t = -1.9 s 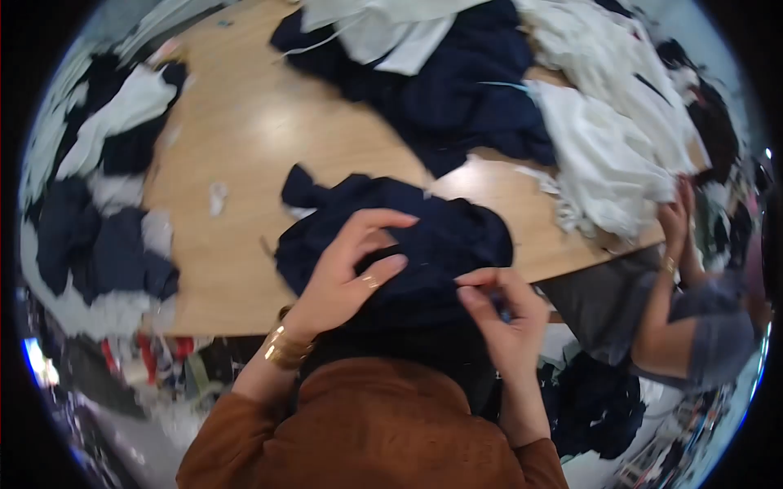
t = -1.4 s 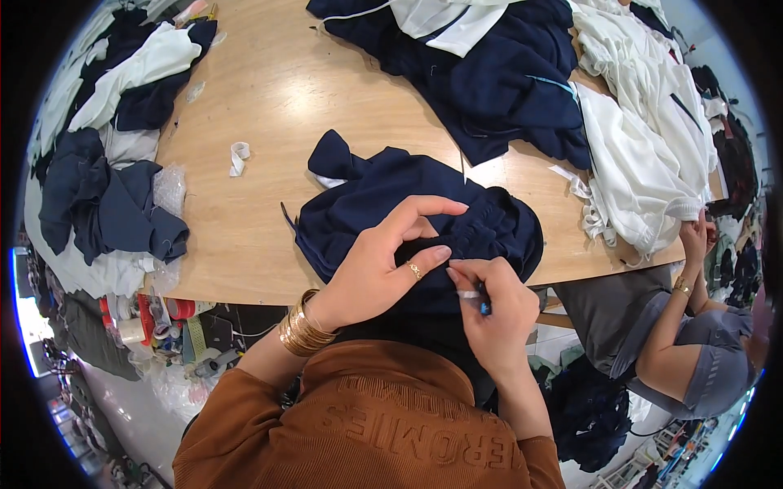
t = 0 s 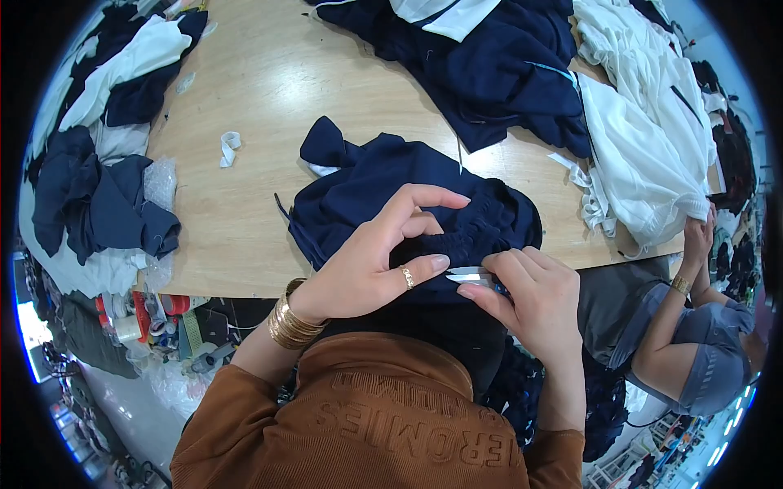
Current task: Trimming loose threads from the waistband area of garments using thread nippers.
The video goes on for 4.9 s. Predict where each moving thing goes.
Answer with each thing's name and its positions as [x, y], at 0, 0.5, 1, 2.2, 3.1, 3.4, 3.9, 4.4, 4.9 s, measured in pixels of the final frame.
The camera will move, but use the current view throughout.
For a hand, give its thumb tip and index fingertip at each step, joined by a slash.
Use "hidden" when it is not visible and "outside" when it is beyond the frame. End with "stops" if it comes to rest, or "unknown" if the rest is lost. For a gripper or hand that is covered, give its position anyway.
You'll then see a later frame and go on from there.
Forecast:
navy blue pants: [410, 218] [411, 220] [413, 220] [413, 211] [432, 211] [435, 204] [416, 211] [404, 232] [377, 229]
blue-handled thread nippers: [477, 276] [473, 281] [504, 257] [501, 272] [456, 267] [466, 269] [529, 255] [452, 250] [504, 231]
left hand: [443, 267]/[453, 199] [438, 271]/[450, 205] [435, 259]/[452, 207] [439, 259]/[434, 251] [436, 252]/[432, 248] [416, 247]/[416, 240] [408, 223]/[421, 199] [382, 190]/[397, 171] [393, 288]/[419, 255]
right hand: [461, 289]/[493, 276] [456, 292]/[486, 277] [487, 267]/[505, 256] [471, 279]/[492, 255] [450, 277]/[463, 264] [447, 276]/[464, 255] [494, 246]/[496, 225] [430, 274]/[418, 242] [461, 230]/[463, 242]

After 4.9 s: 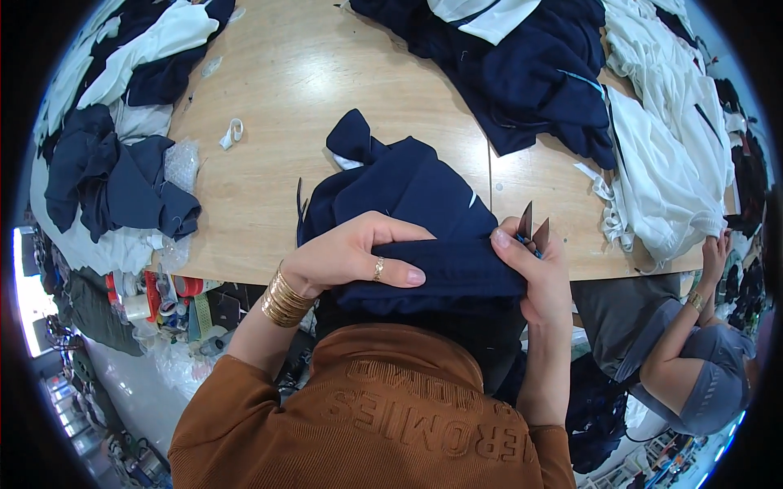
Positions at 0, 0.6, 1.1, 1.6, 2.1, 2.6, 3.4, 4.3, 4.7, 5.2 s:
navy blue pants: [410, 226] [419, 219] [431, 217] [434, 218] [421, 217] [439, 210] [425, 198] [449, 224] [464, 224] [471, 224]
blue-handled thread nippers: [532, 237] [536, 252] [514, 332] [553, 314] [530, 284] [521, 327] [510, 319] [561, 274] [556, 272] [552, 280]
left hand: [422, 285]/[448, 254] [460, 277]/[475, 267] [464, 271]/[476, 263] [464, 273]/[479, 266] [450, 316]/[463, 287] [437, 265]/[477, 255] [451, 257]/[467, 255] [484, 198]/[472, 217] [503, 234]/[453, 244] [510, 255]/[481, 260]
right hand: [492, 234]/[492, 245] [502, 236]/[513, 229] [490, 294]/[499, 287] [509, 294]/[519, 287] [487, 305]/[496, 265] [502, 284]/[517, 277] [494, 282]/[516, 278] [537, 273]/[568, 238] [537, 276]/[566, 246] [533, 283]/[563, 253]

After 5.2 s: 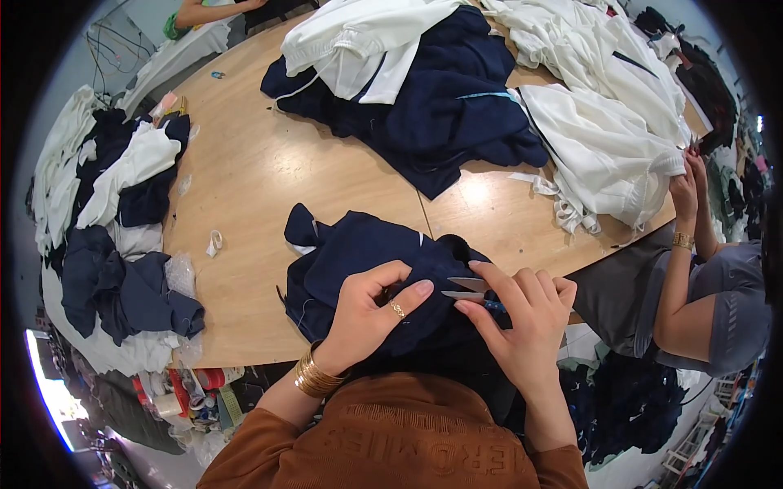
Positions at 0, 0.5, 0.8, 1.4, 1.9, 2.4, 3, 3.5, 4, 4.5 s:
navy blue pants: [389, 271] [390, 268] [389, 267] [387, 268] [379, 270] [380, 272] [375, 272] [375, 273] [376, 272] [366, 275]
blue-handled thread nippers: [482, 295] [480, 295] [506, 303] [527, 297] [502, 298] [499, 325] [510, 302] [498, 303] [529, 294] [494, 295]
left hand: [430, 286]/[411, 298] [431, 287]/[406, 301] [429, 285]/[407, 300] [440, 291]/[431, 293] [445, 293]/[441, 292] [452, 297]/[451, 299] [447, 292]/[449, 294] [447, 293]/[443, 302] [447, 296]/[445, 300] [417, 340]/[420, 312]
right hand: [466, 303]/[483, 267] [459, 306]/[472, 271] [465, 302]/[482, 261] [494, 281]/[494, 279] [478, 306]/[500, 285] [481, 292]/[483, 288] [483, 316]/[508, 288] [486, 313]/[508, 292] [493, 302]/[514, 271] [455, 311]/[463, 300]

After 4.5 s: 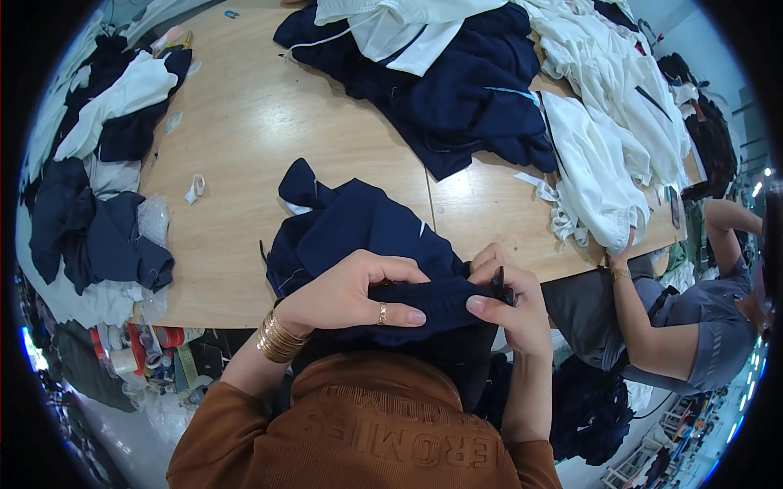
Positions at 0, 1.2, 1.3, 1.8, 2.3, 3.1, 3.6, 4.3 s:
navy blue pants: [373, 247] [382, 251] [383, 250] [379, 251] [361, 238] [379, 238] [379, 238] [368, 231]
blue-handled thread nippers: [503, 289] [539, 276] [540, 275] [562, 270] [597, 242] [514, 219] [425, 268] [449, 307]
left hand: [420, 324]/[424, 294] [293, 249]/[268, 248] [296, 249]/[269, 249] [262, 242]/[252, 224] [224, 204]/[219, 173] [293, 194]/[290, 164] [352, 244]/[354, 229] [369, 255]/[381, 258]
right hand: [462, 299]/[470, 288] [525, 246]/[540, 235] [526, 249]/[540, 235] [551, 241]/[569, 226] [592, 239]/[603, 208] [497, 215]/[501, 199] [428, 265]/[421, 250] [444, 287]/[437, 273]

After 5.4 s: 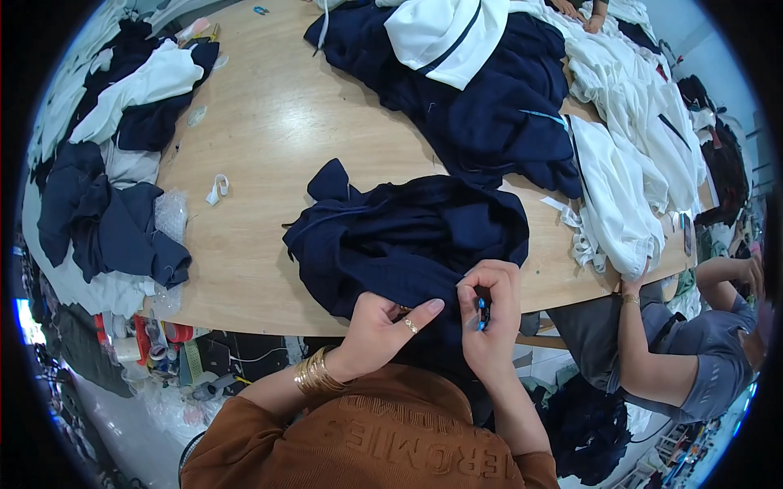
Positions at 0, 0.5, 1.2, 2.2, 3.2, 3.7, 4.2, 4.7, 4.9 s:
navy blue pants: [406, 251] [411, 247] [414, 245] [416, 251] [417, 251] [421, 250] stops
blue-handled thread nippers: [482, 312] [502, 305] [485, 309] [496, 314] [484, 328] [512, 314] [503, 317] stops
left hand: [437, 306]/[439, 295] [435, 301]/[438, 285] [433, 300]/[438, 281] [459, 311]/[456, 300] [456, 324]/[445, 315] [465, 328]/[461, 312] [467, 324]/[465, 303] stops
right hand: [467, 288]/[469, 284] [472, 305]/[500, 283] [463, 313]/[490, 300] [485, 323]/[512, 302] [480, 344]/[502, 315] [489, 327]/[518, 308] stops

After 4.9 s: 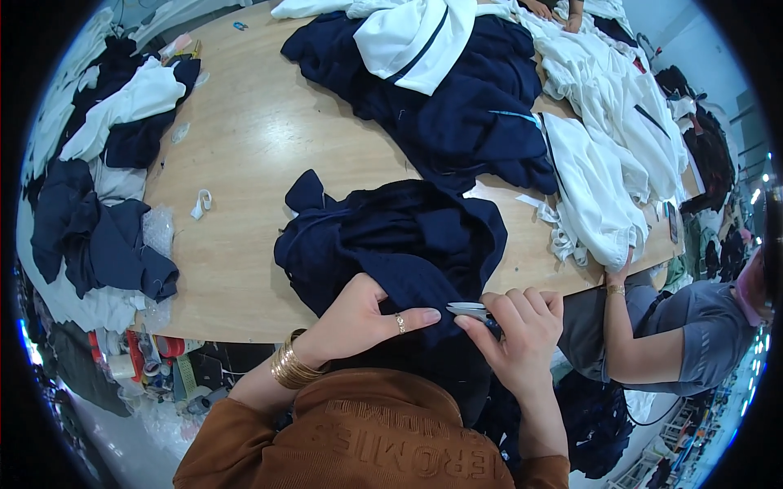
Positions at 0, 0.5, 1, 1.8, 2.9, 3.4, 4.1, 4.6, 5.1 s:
blue-handled thread nippers: [477, 313] [482, 302] [519, 311] [473, 306] [495, 322] [501, 317] [490, 301] [479, 300] [476, 301]
left hand: [435, 321]/[437, 301] [432, 320]/[434, 300] [417, 288]/[426, 267] [418, 293]/[417, 264] [367, 248]/[410, 246] [343, 242]/[416, 244] [412, 296]/[405, 270] [414, 297]/[405, 272] [416, 301]/[410, 273]
right hand: [460, 319]/[488, 307] [450, 318]/[475, 298] [489, 286]/[497, 282] [449, 311]/[476, 298] [463, 315]/[473, 298] [473, 308]/[482, 297] [464, 309]/[495, 282] [454, 305]/[483, 289] [454, 306]/[482, 290]

